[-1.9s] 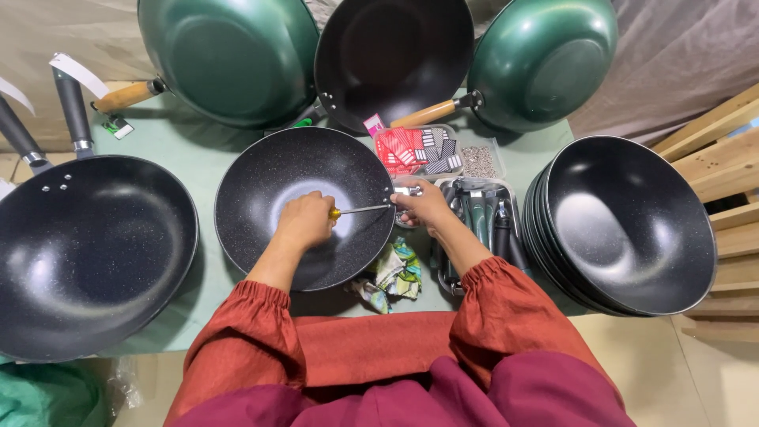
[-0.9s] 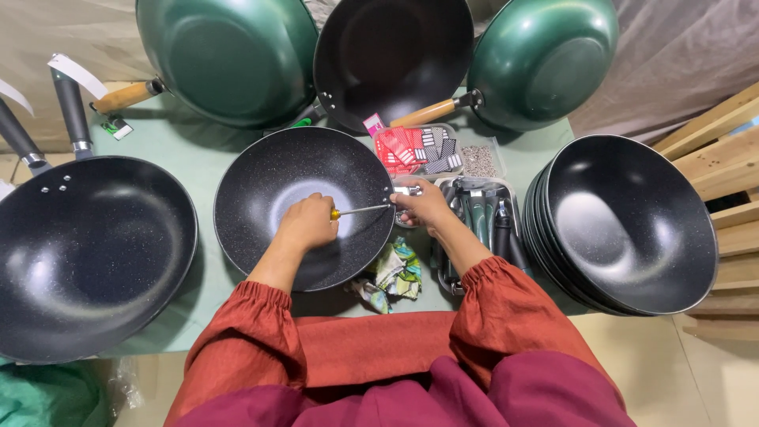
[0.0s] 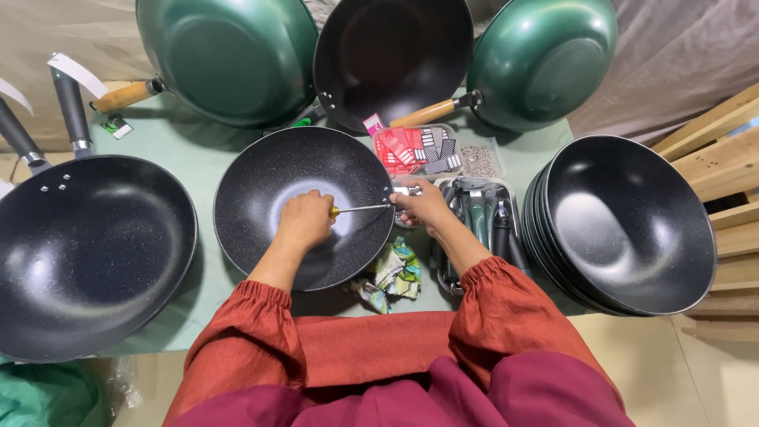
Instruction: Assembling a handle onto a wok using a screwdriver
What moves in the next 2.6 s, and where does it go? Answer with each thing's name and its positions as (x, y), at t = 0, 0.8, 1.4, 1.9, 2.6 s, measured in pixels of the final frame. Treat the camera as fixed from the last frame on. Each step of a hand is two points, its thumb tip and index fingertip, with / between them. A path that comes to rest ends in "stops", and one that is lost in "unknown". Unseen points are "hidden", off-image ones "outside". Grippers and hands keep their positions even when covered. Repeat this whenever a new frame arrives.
yellow-handled screwdriver: (350, 210) (349, 208) (343, 205) (360, 196) (430, 235)
left hand: (331, 221)/(326, 208) (329, 221)/(325, 206) (322, 221)/(319, 205) (363, 220)/(351, 209) (446, 243)/(432, 236)
right hand: (391, 198)/(403, 185) (390, 198)/(402, 184) (391, 194)/(403, 180) (426, 186)/(433, 172) (443, 225)/(433, 211)

